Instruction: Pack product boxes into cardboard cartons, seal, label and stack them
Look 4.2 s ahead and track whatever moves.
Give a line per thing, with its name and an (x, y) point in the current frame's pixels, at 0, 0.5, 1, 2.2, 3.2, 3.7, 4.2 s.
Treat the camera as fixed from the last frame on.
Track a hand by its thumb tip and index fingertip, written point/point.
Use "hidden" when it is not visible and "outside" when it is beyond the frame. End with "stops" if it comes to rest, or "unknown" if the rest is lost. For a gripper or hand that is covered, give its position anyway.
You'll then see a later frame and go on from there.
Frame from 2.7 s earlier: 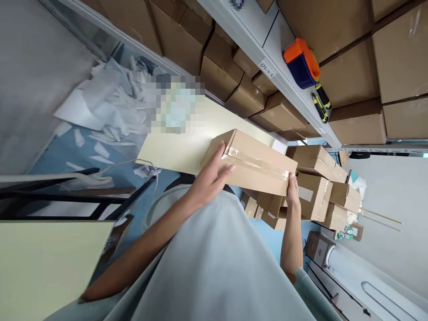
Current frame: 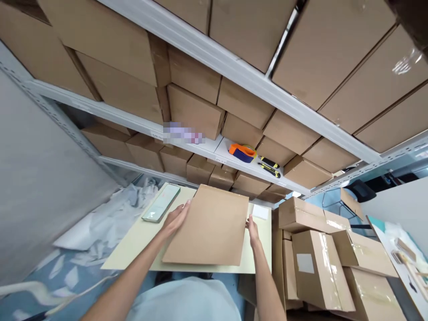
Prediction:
long brown cardboard carton: (211, 227) (223, 209) (219, 217) outside hidden hidden hidden
right hand: (251, 211)/(243, 219) (262, 226)/(252, 229) unknown

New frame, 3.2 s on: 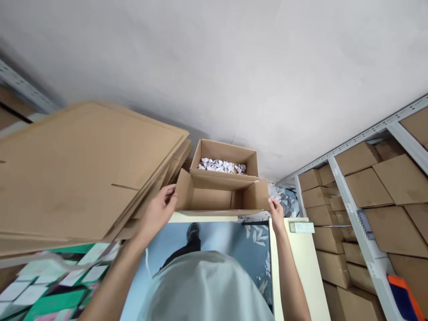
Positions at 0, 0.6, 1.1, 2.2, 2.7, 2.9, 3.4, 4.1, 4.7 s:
long brown cardboard carton: (221, 194) (217, 186) (214, 189) (216, 188) (216, 189) (214, 190) (212, 191) (215, 189) (214, 186)
crumpled paper ball: hidden hidden hidden (245, 191) (245, 224) stops
crumpled paper ball: hidden hidden hidden hidden hidden hidden hidden (233, 192) (233, 212)
left hand: (176, 195)/(177, 187) (196, 167)/(200, 163) (188, 171)/(196, 169) (196, 167)/(196, 169) (192, 171)/(198, 170) (190, 172)/(196, 171) (188, 173)/(196, 172) (195, 167)/(197, 169) (190, 170)/(197, 170)
right hand: (268, 198)/(264, 200) (242, 158)/(243, 159) (214, 160)/(218, 159) (243, 195)/(244, 185) (237, 165)/(237, 162) (226, 163)/(226, 160) (215, 162)/(216, 158) (232, 194)/(234, 188) (225, 165)/(227, 164)

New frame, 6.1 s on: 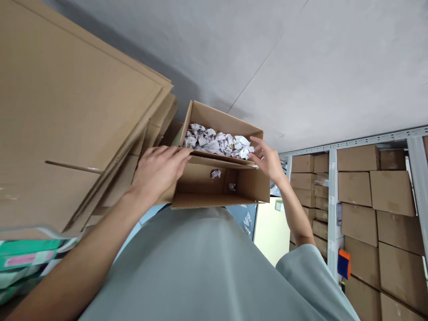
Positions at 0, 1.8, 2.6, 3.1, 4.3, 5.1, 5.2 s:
long brown cardboard carton: (217, 183) (231, 200) (279, 256) (283, 250) (290, 256) (291, 250) (291, 250)
left hand: (188, 156)/(193, 155) (226, 210)/(222, 179) (308, 256)/(309, 243) (307, 238)/(304, 228) (314, 225)/(309, 218) (282, 211)/(284, 201) (281, 210)/(283, 201)
right hand: (248, 154)/(248, 142) (294, 246)/(289, 252) outside outside (337, 303)/(333, 302) (299, 213)/(301, 205) (297, 211)/(300, 202)

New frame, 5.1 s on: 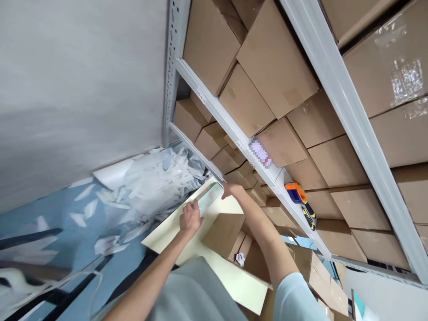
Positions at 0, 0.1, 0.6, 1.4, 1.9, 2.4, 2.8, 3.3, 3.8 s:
long brown cardboard carton: (241, 247) (241, 247) (241, 247) (241, 247) (241, 247) (241, 247) (241, 247) (249, 242) (189, 294)
green and pink product box: (209, 197) (207, 198) (218, 190) (258, 248) (244, 242) (245, 245) hidden hidden hidden
left hand: (201, 217)/(196, 200) (198, 217)/(196, 201) (214, 206)/(208, 190) (253, 253)/(262, 242) (240, 243)/(248, 234) (238, 246)/(248, 237) (249, 244)/(252, 230) (241, 242)/(237, 228) outside
right hand: (220, 201)/(221, 183) (214, 203)/(218, 181) (244, 196)/(249, 170) (278, 277)/(282, 258) (262, 268)/(264, 249) (259, 270)/(261, 249) (282, 270)/(283, 264) (297, 280)/(290, 285) (267, 292)/(263, 294)

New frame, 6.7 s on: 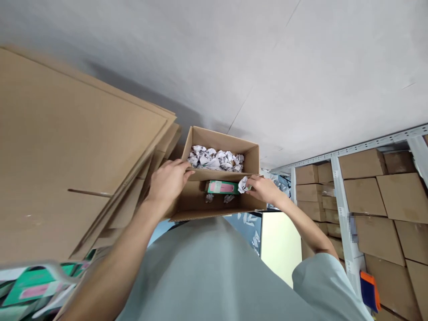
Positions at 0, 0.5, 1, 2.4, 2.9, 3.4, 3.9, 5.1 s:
long brown cardboard carton: (214, 196) (215, 197) (215, 195) (212, 195) (215, 193) (217, 207) (273, 252) (327, 283)
crumpled paper ball: hidden hidden hidden (229, 184) (292, 275) stops
left hand: (191, 171)/(191, 172) (192, 172)/(190, 175) (188, 170)/(189, 174) (193, 173)/(193, 165) (165, 209)/(161, 207) (155, 213)/(156, 218) (249, 240)/(244, 240) (323, 257)/(317, 252)
right hand: (249, 191)/(247, 188) (243, 185)/(242, 183) (237, 172)/(236, 166) (229, 194)/(228, 185) (265, 199)/(267, 201) (272, 223)/(270, 229) (307, 290)/(302, 296) outside

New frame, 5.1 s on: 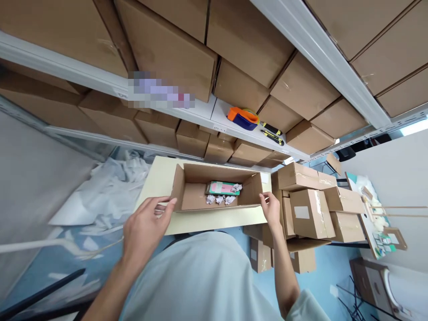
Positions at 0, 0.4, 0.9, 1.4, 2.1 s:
left hand: (173, 200)/(170, 201) (177, 194)/(170, 189) (175, 198)/(182, 190) (202, 205)/(199, 203) (202, 185)/(195, 181)
right hand: (261, 193)/(261, 198) (262, 179)/(265, 178) (251, 166)/(252, 169) (247, 177)/(245, 172) (246, 189)/(249, 190)

